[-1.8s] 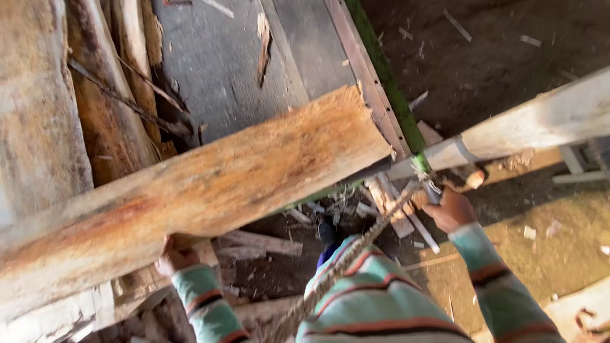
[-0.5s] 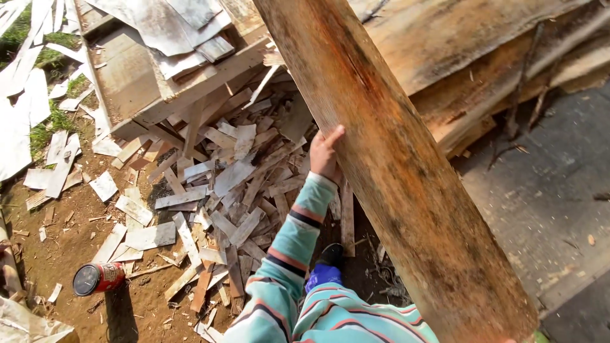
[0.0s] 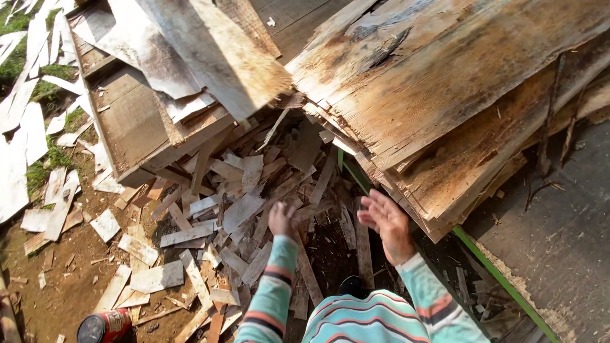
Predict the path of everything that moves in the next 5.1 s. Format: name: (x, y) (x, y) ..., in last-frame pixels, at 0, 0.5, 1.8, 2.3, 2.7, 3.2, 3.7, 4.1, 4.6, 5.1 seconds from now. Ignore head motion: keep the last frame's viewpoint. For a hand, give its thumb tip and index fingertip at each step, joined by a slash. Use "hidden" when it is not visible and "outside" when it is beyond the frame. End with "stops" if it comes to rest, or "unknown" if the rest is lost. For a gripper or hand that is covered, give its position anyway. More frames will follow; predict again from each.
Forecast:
long golden veneer sheet: (496, 57) (496, 57) (496, 57) (461, 65) (488, 96) (487, 117) (588, 224) outside outside outside
left hand: (278, 205)/(281, 201) (388, 232)/(384, 221) (347, 124)/(341, 118) (359, 127)/(344, 112) (365, 149)/(359, 145) (365, 185)/(355, 168) (426, 290)/(423, 285) (497, 333)/(492, 331) (516, 304)/(505, 303) (537, 317)/(538, 319)
right hand: (373, 209)/(372, 194) (425, 338)/(423, 332) (395, 163)/(416, 163) (410, 152)/(426, 153) (466, 207)/(475, 198) (450, 226)/(466, 215) outside/(558, 340) outside outside outside

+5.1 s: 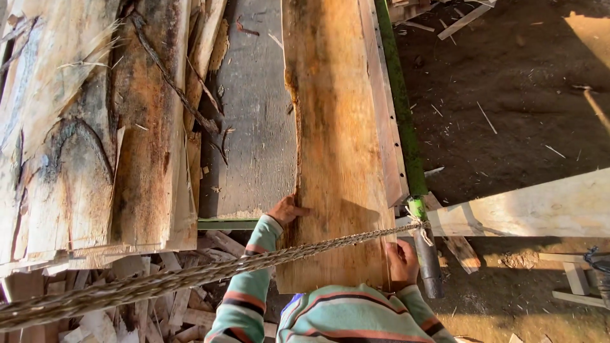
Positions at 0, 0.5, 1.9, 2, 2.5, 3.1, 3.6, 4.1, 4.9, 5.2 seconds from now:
long golden veneer sheet: (334, 124) (335, 125) (331, 110) (333, 112) (334, 106) (323, 120) (313, 118) (320, 121) (316, 127) (320, 141)
green cutter blade lever with rope: (396, 100) (391, 101) (380, 103) (382, 105) (382, 103) (387, 106) (382, 112) (382, 112) (382, 112) (386, 126)
left hand: (304, 212)/(308, 211) (312, 220)/(309, 212) (317, 178)/(316, 172) (317, 174)/(313, 165) (313, 162)/(304, 151) (296, 189)/(291, 173) (276, 216)/(271, 204) (292, 231)/(293, 222) (282, 228)/(283, 218) (298, 249)/(298, 232)
right hand: (388, 247)/(389, 244) (417, 255)/(419, 253) (429, 258)/(439, 252) (425, 261)/(434, 255) (418, 270)/(427, 257) (413, 264)/(423, 265) (355, 257)/(359, 244) (340, 242)/(340, 219) (310, 284)/(307, 252) (424, 275)/(436, 259)

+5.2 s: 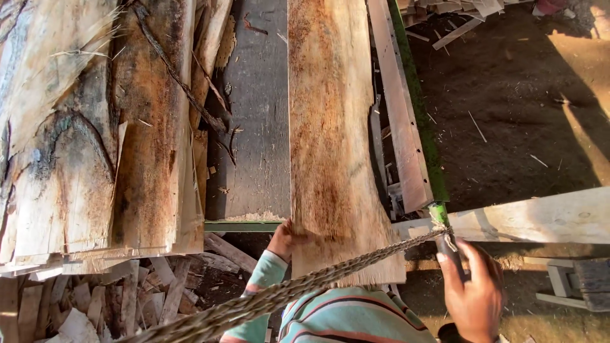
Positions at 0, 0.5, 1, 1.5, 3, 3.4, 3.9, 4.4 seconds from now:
long golden veneer sheet: (331, 129) (338, 116) (342, 120) (337, 114) (334, 104) (332, 103) (333, 114) (315, 128)
green cutter blade lever with rope: (407, 105) (412, 93) (413, 105) (409, 105) (384, 119) (404, 101) (411, 95) (411, 95)
left hand: (309, 237)/(309, 220) (322, 228)/(318, 217) (326, 214)/(320, 197) (321, 193)/(312, 178) (315, 168)/(310, 154) (304, 185)/(307, 177) (307, 204)/(310, 204) (290, 238)/(290, 223)
right hand: (442, 254)/(454, 238) (450, 255)/(451, 238) (450, 255)/(452, 236) (448, 256)/(450, 241) (393, 260)/(405, 258) (421, 255)/(431, 254) (405, 250)/(402, 248) (346, 284)/(349, 270)

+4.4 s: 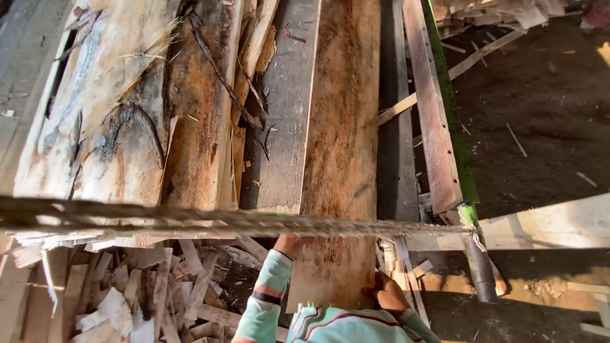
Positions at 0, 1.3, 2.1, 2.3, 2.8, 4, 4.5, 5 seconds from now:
long golden veneer sheet: (343, 133) (331, 140) (327, 164) (291, 142) (69, 201) outside stops
narrow veneer offcut strip: (457, 70) (416, 176) hidden hidden hidden hidden hidden hidden
left hand: (311, 237)/(312, 222) (293, 261)/(298, 260) (322, 255)/(316, 241) (292, 272)/(287, 254) (94, 330)/(91, 311) (195, 276)/(206, 266) (177, 277)/(182, 259) (110, 138)/(104, 129)
right hand: (363, 287)/(367, 274) (380, 223)/(379, 222) (367, 289)/(362, 275) (353, 280)/(347, 264) (197, 278)/(190, 264) (239, 325)/(241, 304) unknown

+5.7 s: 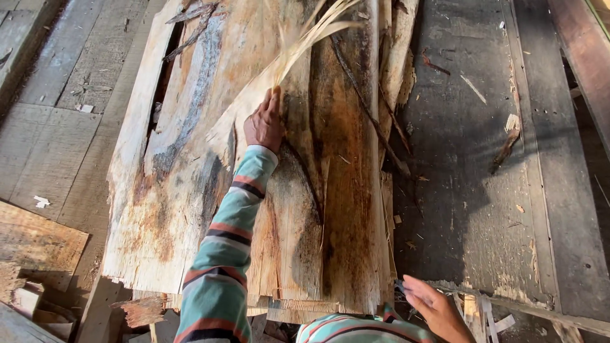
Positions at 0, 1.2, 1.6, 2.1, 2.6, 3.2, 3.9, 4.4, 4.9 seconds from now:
long thin bark strip: (367, 110) (367, 110) (367, 110) (374, 126) (362, 142) (353, 126) (398, 174) hidden hidden
short dark bark piece: (232, 148) (232, 148) (262, 171) (287, 175) (316, 212) (334, 224) (359, 242) stops
curved bark piece: (300, 167) (300, 167) (300, 167) (300, 167) (300, 167) (300, 167) (389, 208) outside hidden
left hand: (272, 115)/(274, 89) (344, 208)/(333, 185) (327, 178)/(296, 160) (310, 167)/(293, 158) (345, 205)/(325, 187) (339, 218)/(324, 201) (426, 296)/(412, 279) outside/(359, 341) (320, 336)/(311, 331)
right hand: (408, 296)/(405, 277) outside/(607, 198) (388, 155)/(403, 128) (380, 168)/(377, 155) (345, 208)/(343, 203) (317, 193)/(335, 172) (388, 244)/(401, 224) (583, 246)/(591, 228) outside

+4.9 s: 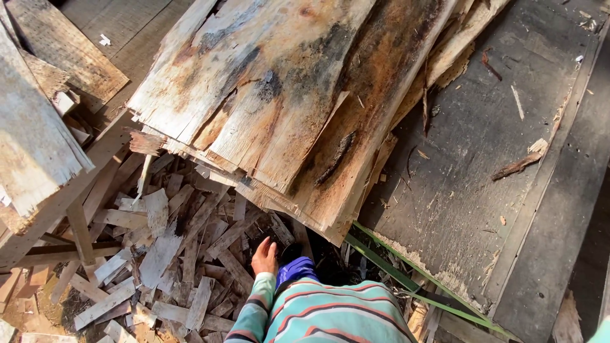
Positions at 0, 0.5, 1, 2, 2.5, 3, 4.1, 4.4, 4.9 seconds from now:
wide notched veneer sheet: (272, 33) (272, 33) (272, 33) (288, 26) (293, 28) (302, 34) (305, 27) (303, 38) (311, 43)
left hand: (272, 242)/(267, 236) (231, 160)/(220, 152) (271, 162)/(258, 148) (270, 144)/(270, 138) (214, 137)/(236, 137) (195, 137)/(204, 147) (255, 148)/(253, 121) (315, 168)/(318, 141) (323, 171)/(328, 148)
right hand: (592, 267)/(599, 260) (315, 204)/(318, 190) (292, 176)/(303, 166) (293, 161)/(315, 146) (314, 153)/(319, 144) (338, 162)/(342, 153) (331, 142)/(351, 135) (325, 130)/(347, 116) (343, 120)/(354, 105)

